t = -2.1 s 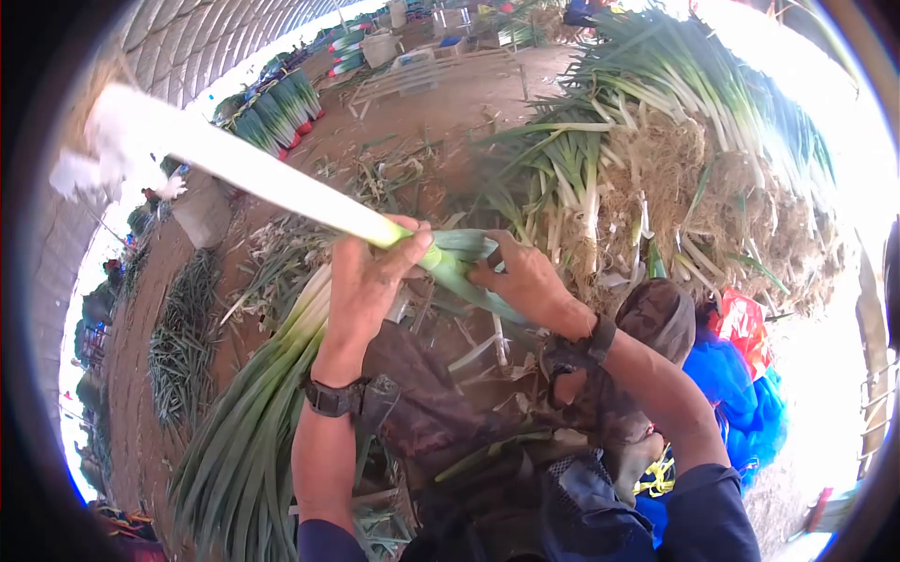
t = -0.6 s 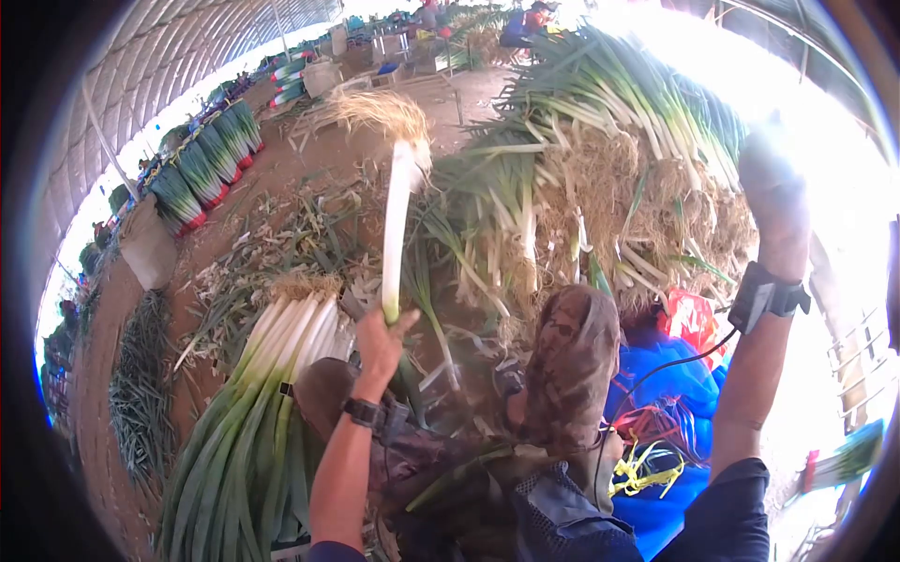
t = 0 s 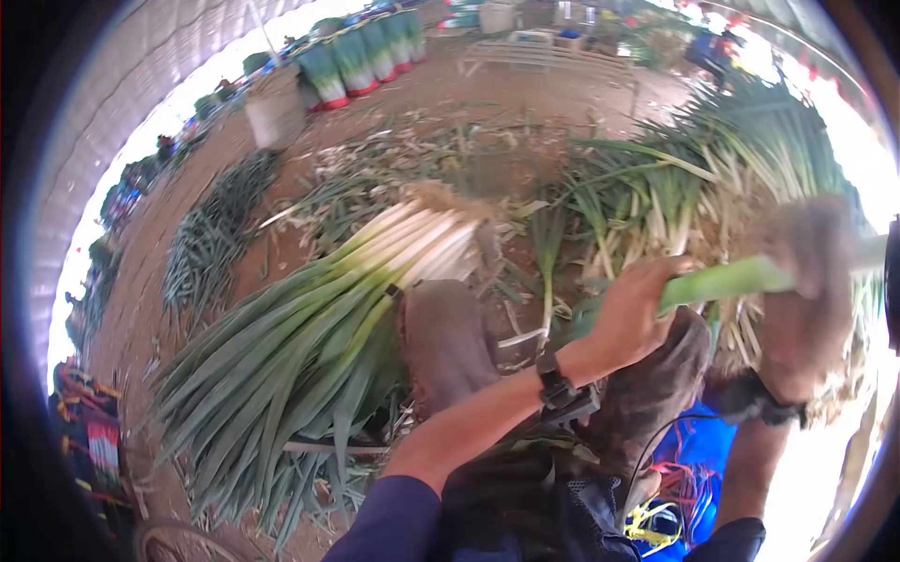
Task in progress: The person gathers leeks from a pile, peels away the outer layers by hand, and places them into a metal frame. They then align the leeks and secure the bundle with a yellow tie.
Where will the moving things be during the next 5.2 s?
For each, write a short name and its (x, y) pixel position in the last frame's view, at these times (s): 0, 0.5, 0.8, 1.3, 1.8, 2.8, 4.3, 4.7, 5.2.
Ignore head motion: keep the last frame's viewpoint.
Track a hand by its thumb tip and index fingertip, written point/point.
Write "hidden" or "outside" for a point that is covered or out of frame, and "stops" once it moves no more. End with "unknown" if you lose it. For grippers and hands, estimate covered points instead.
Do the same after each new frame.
peeled leek with long white stalk: (689, 288) (308, 88) (236, 233) (303, 227) (327, 261) (343, 280) (312, 296) (304, 294) (321, 276)
left hand: (677, 298)/(688, 263) (263, 102)/(277, 74) (221, 253)/(224, 227) (303, 235)/(300, 223) (317, 268)/(311, 265) (325, 277)/(316, 268) (269, 291)/(270, 318) (227, 335)/(211, 350) (227, 322)/(207, 323)
right hand: (839, 230)/(809, 184) (489, 139)/(485, 127) (367, 276)/(364, 234) (377, 295)/(360, 250) (375, 289)/(361, 250) (383, 223)/(382, 224) (378, 258)/(370, 236) (379, 258)/(368, 237) (372, 252)/(365, 230)

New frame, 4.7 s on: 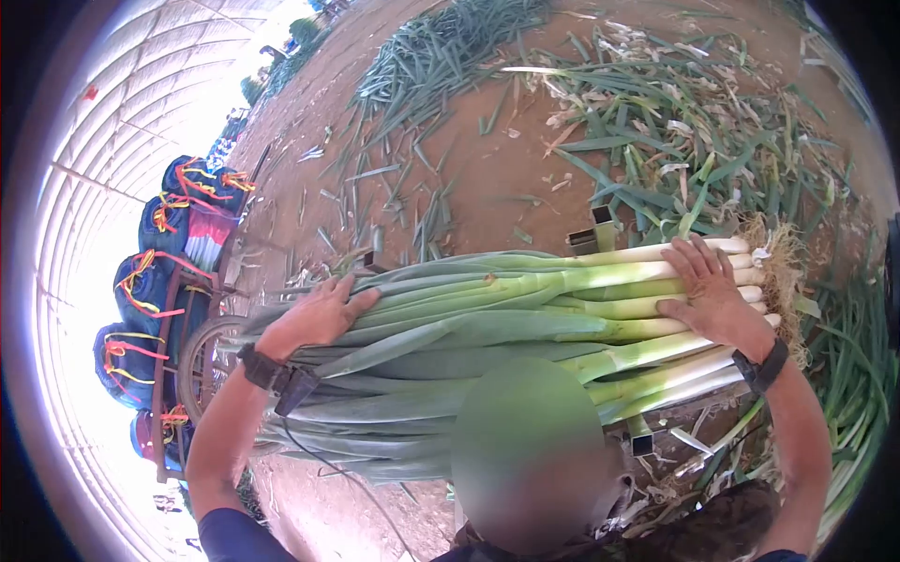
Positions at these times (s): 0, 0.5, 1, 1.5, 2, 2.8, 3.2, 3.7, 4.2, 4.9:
peeled leek with long white stalk: (527, 285) (566, 258) stops
metal clamp bar: (582, 240) (582, 240) (582, 240) (582, 240) (582, 240) (553, 232) (546, 107) (686, 522) (651, 508) (610, 444)
left hand: (373, 295)/(349, 277) (380, 275)/(350, 254) (386, 393)/(484, 243) (542, 302)/(540, 221) (603, 210)/(573, 200) (552, 232)/(558, 221) (559, 149)/(564, 144) (677, 536)/(705, 406) (656, 543)/(654, 519) (616, 507)/(622, 494)
right hand: (661, 313)/(667, 255) (661, 302)/(670, 241) (657, 303)/(668, 243) (686, 282)/(690, 220) (678, 342)/(694, 285) (677, 339)/(691, 285) (677, 336)/(691, 282) (825, 303)/(800, 276) (745, 401)/(723, 385) (779, 406)/(752, 389)

